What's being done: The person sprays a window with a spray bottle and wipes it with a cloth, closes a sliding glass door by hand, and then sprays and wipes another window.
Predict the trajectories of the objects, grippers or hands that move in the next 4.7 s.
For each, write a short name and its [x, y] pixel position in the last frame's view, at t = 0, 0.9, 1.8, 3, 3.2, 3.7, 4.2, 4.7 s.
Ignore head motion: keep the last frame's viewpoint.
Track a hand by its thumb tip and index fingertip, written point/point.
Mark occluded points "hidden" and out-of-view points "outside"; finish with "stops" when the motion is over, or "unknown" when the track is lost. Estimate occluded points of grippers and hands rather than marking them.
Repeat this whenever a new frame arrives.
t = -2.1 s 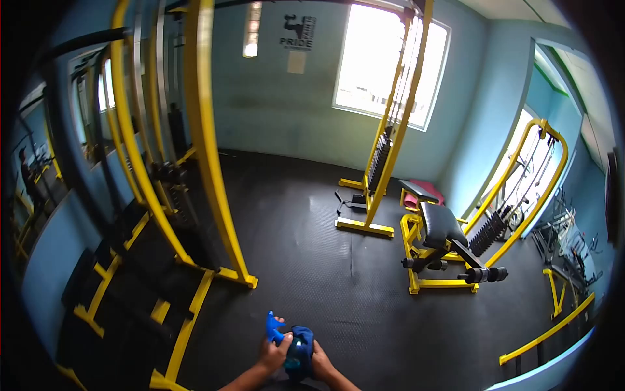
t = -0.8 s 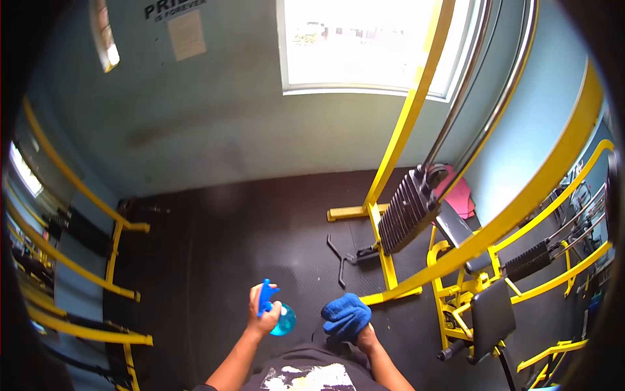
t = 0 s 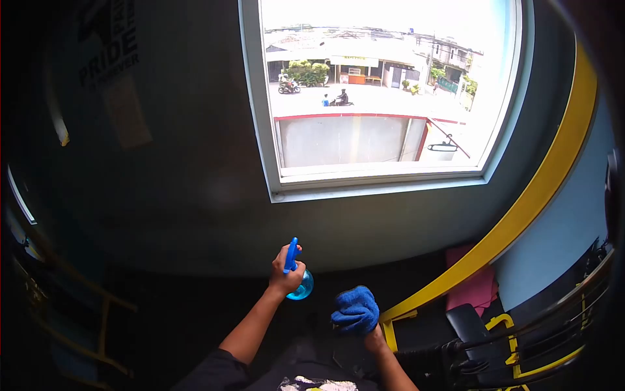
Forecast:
blue spray bottle: [297, 276] [349, 188] [441, 170] [374, 169] [339, 172] [306, 147] [367, 98] [441, 110]
blue cleaning cloth: [355, 310] [377, 226] [458, 179] [387, 219] [361, 221] [347, 242] [393, 285] [436, 246]
left hand: [299, 261]/[297, 245] [354, 180]/[353, 175] [446, 165]/[444, 159] [376, 160]/[377, 154] [341, 163]/[342, 155] [309, 137]/[307, 128] [374, 82]/[369, 75] [448, 99]/[445, 94]
right hand: [369, 317]/[350, 308] [390, 229]/[366, 241] [464, 175]/[446, 190] [400, 224]/[379, 229] [373, 219]/[357, 222] [354, 239]/[339, 243] [397, 304]/[386, 303] [450, 271]/[424, 278]

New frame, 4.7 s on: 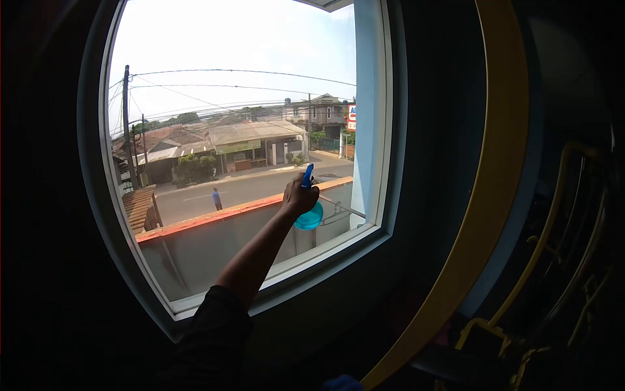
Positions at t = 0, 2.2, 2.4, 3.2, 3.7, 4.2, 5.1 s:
blue spray bottle: [308, 203] [108, 213] [97, 236] [110, 215] [124, 228] [229, 183] [190, 202]
blue cleaning cloth: [342, 384] [282, 336] [219, 240] [129, 53] [255, 34] [366, 69] [261, 74]
left hand: [313, 187]/[309, 181] [110, 193]/[105, 176] [105, 218]/[101, 194] [117, 210]/[107, 180] [104, 221]/[108, 199] [213, 158]/[216, 160] [194, 194]/[187, 174]
right hand: outside [232, 319]/[229, 309] [174, 233]/[180, 232] [120, 34]/[129, 19] [259, 18]/[264, 13] [352, 57]/[356, 54] [254, 57]/[261, 55]

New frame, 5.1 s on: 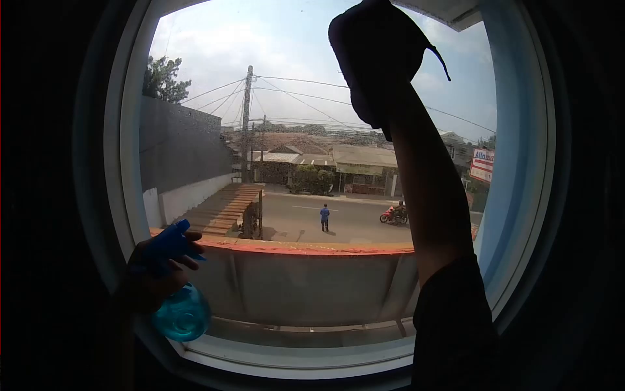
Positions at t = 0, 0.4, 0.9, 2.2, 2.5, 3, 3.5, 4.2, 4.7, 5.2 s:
blue spray bottle: [176, 290] [126, 314] [209, 304] [224, 316] [174, 344] [169, 352] [284, 351] [288, 357] outside outside
blue cleaning cloth: [376, 59] [144, 142] [336, 156] [403, 173] [202, 185] [166, 240] [463, 256] [480, 282] [229, 304] [194, 322]
left hand: [189, 279]/[192, 235] [131, 309]/[130, 272] [215, 295]/[216, 262] [232, 313]/[235, 276] [179, 340]/[181, 308] [170, 348]/[169, 318] [286, 343]/[282, 316] [288, 349]/[281, 324] [201, 388]/[196, 366] outside/[194, 378]
right hand: [356, 17]/[374, 23] [127, 115]/[129, 107] [324, 91]/[330, 77] [374, 157]/[384, 150] [177, 173]/[178, 148] [157, 226]/[157, 212] [464, 234]/[479, 212] [484, 267]/[495, 260] [210, 300]/[217, 279] [186, 328]/[175, 305]

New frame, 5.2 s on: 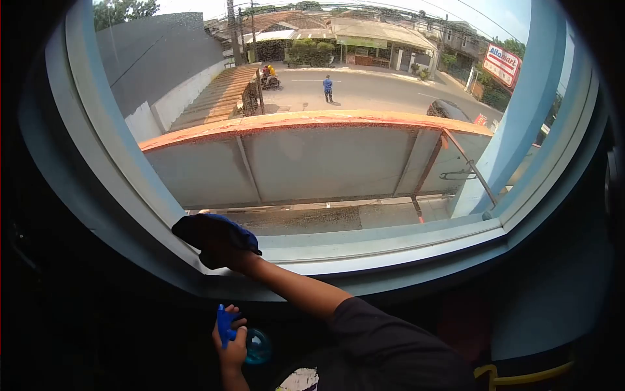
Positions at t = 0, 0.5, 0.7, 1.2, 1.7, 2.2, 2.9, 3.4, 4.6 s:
blue spray bottle: [245, 339] [381, 290] [416, 277] [404, 282] [339, 315] [252, 350] [244, 346] [248, 325] [227, 339]
blue cleaning cloth: [217, 238] [479, 213] [511, 206] [499, 223] [429, 238] [260, 258] [232, 261] [81, 40] [263, 259]
left hand: [244, 329]/[232, 307] [385, 283]/[386, 262] [420, 273]/[421, 254] [407, 279]/[407, 260] [343, 309]/[343, 288] [255, 342]/[247, 322] [244, 335]/[230, 319] [249, 319]/[239, 303] [230, 329]/[219, 310]
right hand: [209, 247]/[191, 224] [467, 201]/[472, 199] [499, 194]/[502, 191] [481, 213]/[483, 207] [405, 244]/[405, 234] [246, 263]/[231, 251] [251, 272]/[245, 267] unknown

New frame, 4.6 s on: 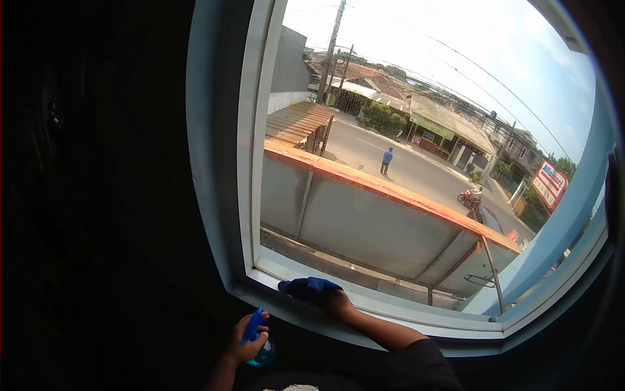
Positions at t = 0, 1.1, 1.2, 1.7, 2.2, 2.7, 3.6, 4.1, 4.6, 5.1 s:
blue spray bottle: [258, 343] [293, 332] [291, 335] [282, 328] [302, 330] [295, 338] [371, 329] [382, 326] [412, 319] [450, 321]
blue cleaning cloth: [311, 289] [404, 268] [389, 291] [463, 232] [534, 97] [406, 323] [579, 103] [453, 323] [575, 204] [591, 182]
left hand: [267, 335]/[264, 315] [304, 328]/[306, 308] [303, 330]/[306, 310] [293, 327]/[297, 305] [310, 326]/[315, 307] [305, 335]/[312, 316] [381, 328]/[387, 311] [391, 325]/[400, 310] [417, 324]/[426, 306] [456, 323]/[461, 309]
right hand: [312, 293]/[305, 285] [388, 260]/[393, 252] [375, 284]/[381, 279] [439, 221]/[457, 210] [528, 60]/[534, 55] [411, 310]/[420, 319] unknown

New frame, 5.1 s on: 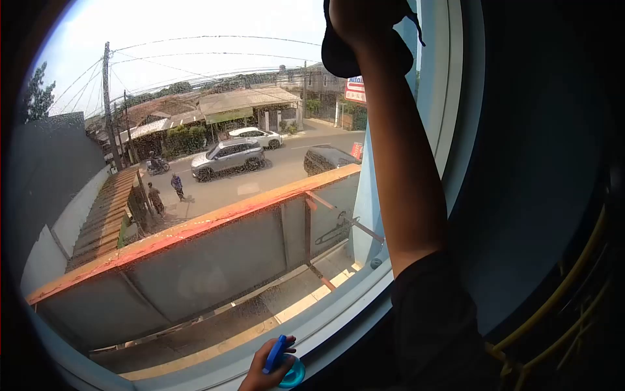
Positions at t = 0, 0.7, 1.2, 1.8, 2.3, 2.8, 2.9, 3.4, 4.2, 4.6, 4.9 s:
blue spray bottle: [285, 366] [287, 360] [321, 349] [360, 333] [342, 351] outside outside outside outside hidden hidden
blue cleaning cloth: [366, 37] [381, 239] [384, 260] [387, 276] [373, 295] [277, 368] [256, 380] outside outside hidden hidden
right hand: outside [374, 227]/[387, 219] unknown

